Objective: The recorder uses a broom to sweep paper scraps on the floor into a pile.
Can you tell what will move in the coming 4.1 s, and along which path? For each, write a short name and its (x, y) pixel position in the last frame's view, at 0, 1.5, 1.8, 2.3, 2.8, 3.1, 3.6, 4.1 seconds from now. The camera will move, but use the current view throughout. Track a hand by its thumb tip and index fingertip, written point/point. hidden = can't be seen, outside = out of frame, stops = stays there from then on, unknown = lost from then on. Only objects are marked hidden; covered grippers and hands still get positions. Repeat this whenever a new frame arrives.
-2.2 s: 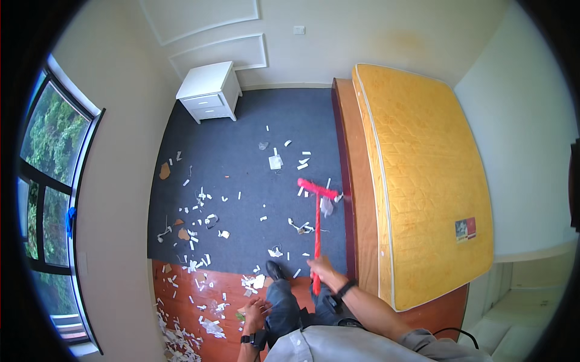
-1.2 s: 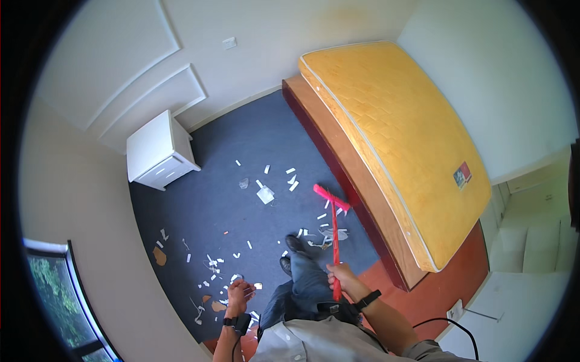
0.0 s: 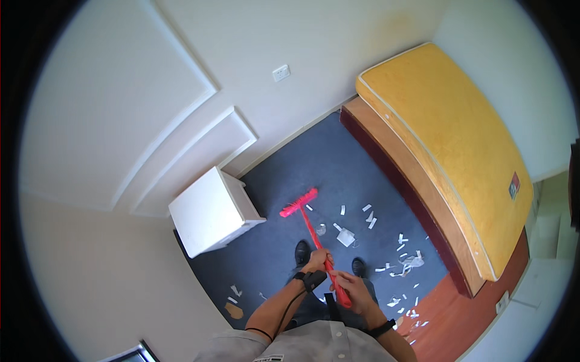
red broom: (314, 235) (350, 297) (375, 309) (343, 230) (390, 230) (376, 214) (403, 239) (404, 266)
white paper scraps: (362, 239) (404, 306) (415, 314) (424, 274) (434, 253) (443, 256) (438, 263) (429, 271)
left hand: (331, 252)/(329, 253) (347, 309)/(343, 309) (364, 317)/(358, 317) (348, 250)/(346, 248) (376, 255)/(371, 253) (367, 234)/(363, 231) (388, 258)/(384, 258) (387, 286)/(384, 282)
right hand: (338, 282)/(333, 273) (334, 338)/(337, 340) (336, 347)/(342, 351) (351, 279)/(353, 278) (377, 271)/(383, 274) (387, 253)/(390, 255) (400, 278)/(405, 280) (399, 301)/(404, 302)

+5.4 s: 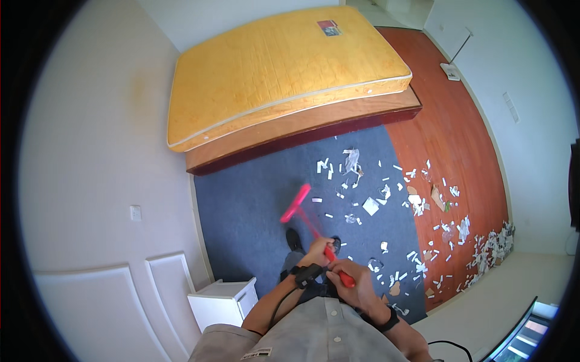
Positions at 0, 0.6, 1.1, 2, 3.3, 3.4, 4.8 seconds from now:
red broom: (313, 229) (347, 232) (293, 241) (255, 261) (282, 287) (285, 289) (385, 303)
left hand: (334, 240)/(327, 243) (366, 247)/(360, 249) (320, 251)/(316, 253) (288, 263)/(285, 266) (306, 291)/(304, 290) (310, 294)/(307, 293) (395, 317)/(394, 315)
right hand: (332, 276)/(338, 273) (347, 286)/(351, 283) (322, 281)/(325, 280) (284, 297)/(286, 293) (306, 332)/(309, 330) (309, 335)/(312, 333) (393, 353)/(394, 354)

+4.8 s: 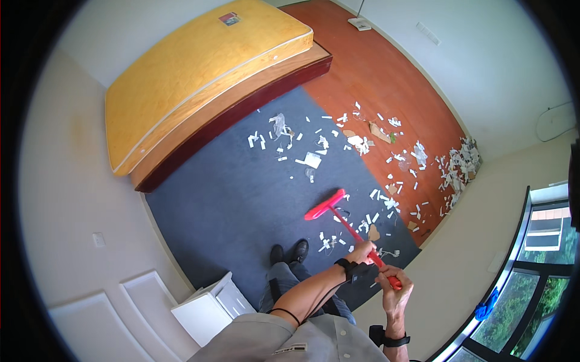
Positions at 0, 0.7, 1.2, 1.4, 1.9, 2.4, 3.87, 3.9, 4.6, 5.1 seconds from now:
red broom: (349, 229) (270, 173) (198, 150) (222, 132) (261, 98) (254, 93) (326, 76) (329, 74) (289, 88) (346, 72)
white paper scraps: (297, 147) (297, 147) (297, 147) (297, 147) (268, 97) (288, 93) (314, 81) (317, 80) (321, 92) (339, 66)
left hand: (375, 248)/(373, 247) (305, 188)/(300, 194) (229, 158)/(227, 159) (258, 147)/(254, 148) (295, 122)/(290, 123) (280, 113)/(280, 113) (347, 104)/(343, 104) (348, 103)/(344, 102) (309, 118)/(303, 117) (363, 99)/(356, 100)
right hand: (382, 276)/(384, 276) (293, 222)/(299, 220) (216, 144)/(216, 146) (239, 128)/(240, 131) (254, 103)/(257, 105) (277, 90)/(277, 92) (338, 68)/(340, 69) (338, 66)/(340, 68) (317, 80)/(318, 81) (354, 71)/(358, 68)

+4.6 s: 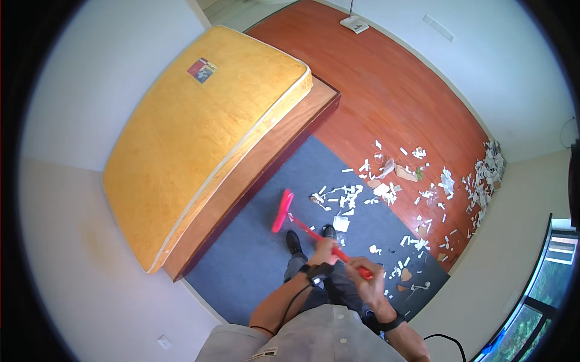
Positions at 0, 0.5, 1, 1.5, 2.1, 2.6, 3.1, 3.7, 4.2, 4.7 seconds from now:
red broom: (312, 233) (382, 221) (309, 260) (326, 269) (247, 276) (284, 271) (264, 258) (296, 247) (325, 205) (350, 193)
white paper scraps: (346, 199) (370, 197) (359, 216) (331, 246) (381, 192) stops
left hand: (338, 241)/(332, 242) (399, 233)/(392, 236) (338, 261)/(331, 264) (360, 273)/(354, 275) (280, 271)/(277, 274) (318, 273)/(314, 276) (295, 253)/(293, 254) (328, 248)/(324, 252) (351, 216)/(348, 216) (368, 206)/(364, 207)
right hand: (350, 270)/(352, 270) (394, 283)/(401, 284) (344, 298)/(348, 299) (336, 335)/(340, 337) (269, 307)/(272, 305) (303, 331)/(307, 333) (291, 294)/(293, 294) (324, 300)/(328, 302) (360, 245)/(362, 247) (398, 229)/(402, 230)

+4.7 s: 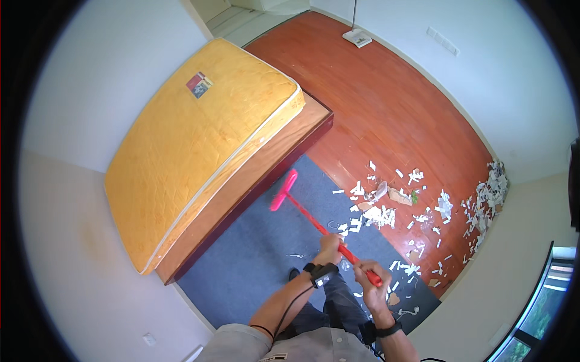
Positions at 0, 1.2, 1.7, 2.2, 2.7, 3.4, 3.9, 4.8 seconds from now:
red broom: (317, 225) (322, 204) (372, 197) (314, 242) (361, 273) (304, 318) (352, 321) (389, 312)
white paper scraps: (375, 214) (375, 214) (375, 214) (375, 214) (354, 261) (355, 281) (379, 290) (394, 289)
left hand: (342, 236)/(337, 237) (336, 213)/(334, 214) (390, 222)/(387, 222) (344, 254)/(342, 255) (380, 284)/(375, 284) (331, 314)/(327, 315) (368, 325)/(361, 327) (397, 318)/(390, 321)
right hand: (357, 271)/(360, 273) (367, 223)/(368, 224) (405, 251)/(406, 254) (359, 290)/(361, 291) (351, 337)/(354, 339) (327, 357)/(327, 356) outside outside

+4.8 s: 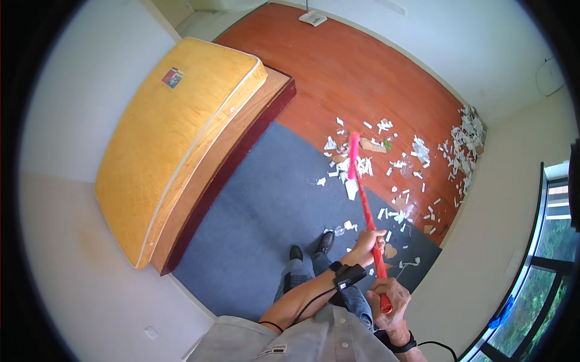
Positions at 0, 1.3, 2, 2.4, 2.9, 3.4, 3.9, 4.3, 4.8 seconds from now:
red broom: (367, 213) (287, 153) (344, 92) (317, 90) (327, 77) (354, 60) (347, 75) (374, 81) (348, 86)
white paper scraps: (355, 167) (369, 166) (369, 166) (369, 166) (369, 166) (369, 166) (369, 166) (378, 95) (386, 110)
left hand: (384, 231)/(376, 235) (321, 169)/(315, 170) (364, 116)/(359, 115) (341, 114)/(338, 114) (351, 103)/(351, 103) (370, 91)/(369, 91) (357, 108)/(357, 108) (387, 117)/(383, 116) (353, 116)/(348, 114)
right hand: (370, 293)/(378, 294) (321, 165)/(324, 168) (357, 99)/(361, 98) (356, 79)/(357, 82) (356, 64)/(357, 66) (365, 57)/(365, 59) (368, 72)/(365, 75) (390, 74)/(393, 79) (372, 90)/(371, 95)

